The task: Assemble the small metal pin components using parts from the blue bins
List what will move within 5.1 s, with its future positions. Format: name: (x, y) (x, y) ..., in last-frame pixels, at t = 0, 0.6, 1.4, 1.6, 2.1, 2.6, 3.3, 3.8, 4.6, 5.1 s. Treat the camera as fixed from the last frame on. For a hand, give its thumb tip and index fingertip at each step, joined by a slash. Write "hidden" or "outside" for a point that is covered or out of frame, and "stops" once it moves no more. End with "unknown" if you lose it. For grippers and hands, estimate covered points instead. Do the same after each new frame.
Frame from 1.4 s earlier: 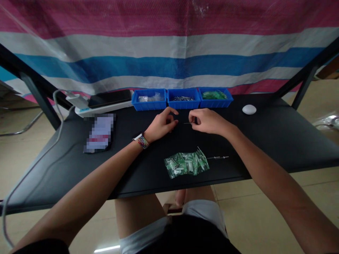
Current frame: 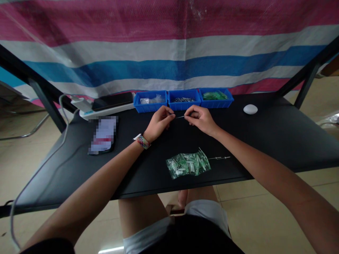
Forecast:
thin metal pin: (180, 117) (182, 116) (181, 119) (181, 119) (181, 120) (200, 91) hidden hidden hidden hidden
small green bag of parts: (176, 167) (176, 167) (176, 167) (176, 167) (176, 167) (176, 167) (176, 167) (171, 154) (178, 115) (180, 110)
left hand: (176, 116)/(174, 115) (180, 119)/(177, 121) (177, 114)/(175, 123) (179, 119)/(176, 125) (180, 122)/(174, 122) (176, 124)/(178, 118) (176, 124)/(179, 121) (175, 115)/(178, 120) (177, 117)/(174, 120) (171, 108)/(172, 124)
right hand: (183, 118)/(187, 117) (185, 117)/(185, 113) (185, 119)/(188, 122) (184, 120)/(186, 122) (184, 120)/(184, 117) (203, 93)/(204, 94) (183, 140)/(184, 139) (174, 149)/(178, 148) (182, 114)/(184, 112) (184, 112)/(187, 113)

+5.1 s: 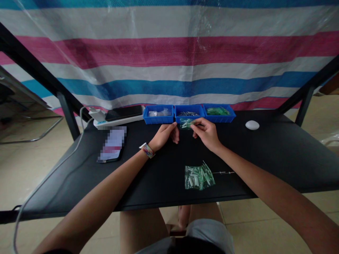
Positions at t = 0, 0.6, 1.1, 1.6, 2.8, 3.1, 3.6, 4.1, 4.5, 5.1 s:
small green bag of parts: (186, 123) (183, 128) (186, 128) (210, 106) hidden hidden hidden hidden hidden hidden
small green bag of parts: (193, 178) (193, 178) (193, 178) (193, 178) (193, 178) (193, 174) (187, 133) (185, 132) (186, 131) (187, 129)
left hand: (178, 122)/(178, 136) (182, 129)/(181, 132) (183, 129)/(182, 133) (183, 129)/(184, 131) (183, 131)/(183, 133) (182, 131)/(183, 133) (183, 128)/(182, 132) (182, 127)/(181, 129) (184, 132)/(181, 132) (178, 121)/(179, 132)
right hand: (190, 126)/(192, 126) (191, 131)/(186, 126) (187, 128)/(185, 125) (215, 107)/(211, 103) (193, 168)/(198, 161) (193, 168)/(196, 166) (191, 128)/(195, 129) (189, 131)/(190, 131) (188, 132)/(189, 129) (193, 131)/(189, 131)

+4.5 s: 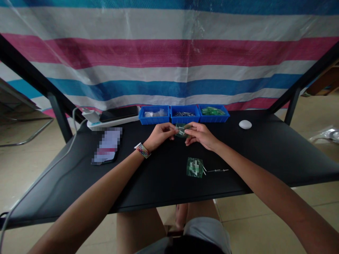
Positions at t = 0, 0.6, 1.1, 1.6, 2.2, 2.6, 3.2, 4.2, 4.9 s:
small green bag of parts: (182, 131) (183, 130) (181, 131) (182, 130) (180, 132) (182, 129) (220, 102) hidden hidden
left hand: (180, 132)/(177, 133) (173, 121)/(175, 132) (179, 130)/(176, 132) (179, 129)/(179, 129) (180, 132)/(178, 132) (179, 129)/(180, 128) (176, 125)/(178, 124) (176, 128)/(177, 129) (183, 144)/(185, 142)
right hand: (184, 132)/(185, 130) (189, 131)/(185, 131) (192, 129)/(184, 117) (184, 130)/(185, 129) (186, 134)/(179, 125) (187, 126)/(183, 120) (221, 104)/(217, 98) (221, 112)/(217, 111) (212, 134)/(212, 135)

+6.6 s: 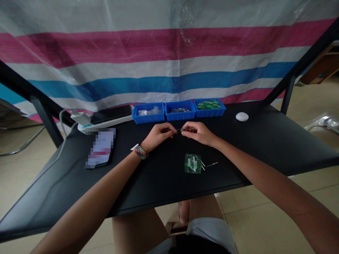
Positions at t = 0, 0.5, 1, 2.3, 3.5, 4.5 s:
thin metal pin: (212, 164) (212, 164) (212, 164) (212, 164) (212, 164) (179, 128)
right hand: (181, 134)/(182, 134) (183, 135)/(185, 133) (180, 135)/(184, 134) (182, 131)/(182, 129) (208, 153)/(208, 150) (181, 132)/(185, 129)

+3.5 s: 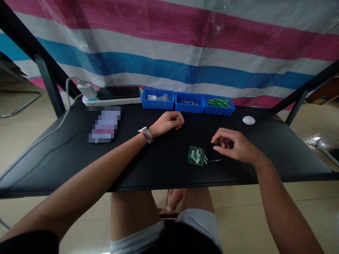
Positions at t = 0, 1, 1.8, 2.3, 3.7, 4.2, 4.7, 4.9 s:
thin metal pin: (215, 161) (187, 119) (187, 118) (188, 118) (187, 119) (187, 120) (188, 118) hidden
left hand: (183, 123)/(182, 124) (185, 117)/(183, 125) (184, 118)/(184, 121) (184, 120)/(183, 122) (184, 121)/(182, 121) (183, 119)/(183, 123) (186, 124)/(184, 122) (183, 122)/(184, 120)
right hand: (213, 147)/(213, 145) (189, 122)/(193, 120) (189, 117)/(190, 122) (189, 120)/(191, 116) (189, 119)/(190, 122) (188, 121)/(191, 120) (190, 118)/(193, 117) (221, 87)/(220, 86)

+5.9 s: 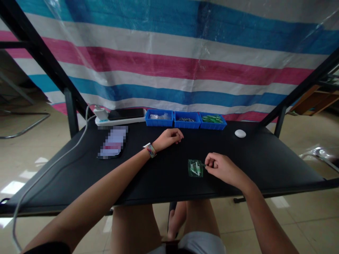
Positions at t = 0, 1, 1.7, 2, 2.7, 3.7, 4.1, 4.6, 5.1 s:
thin metal pin: (204, 164) hidden hidden hidden (211, 148) stops
thin metal pin: (204, 167) (183, 136) (184, 134) (184, 132) (181, 143) (181, 143) (181, 143) (176, 148) (176, 144)
left hand: (181, 139)/(182, 139) (184, 135)/(181, 139) (184, 136)/(180, 135) (182, 130)/(181, 137) (180, 134)/(180, 136) (185, 133)/(183, 134) (181, 134)/(181, 135) stops
right hand: (207, 168)/(207, 168) (183, 138)/(186, 137) (185, 133)/(186, 135) (187, 133)/(188, 131) (184, 140)/(183, 137) (187, 137)/(183, 129) (184, 145)/(182, 144) (177, 149)/(174, 147) (179, 145)/(177, 145)

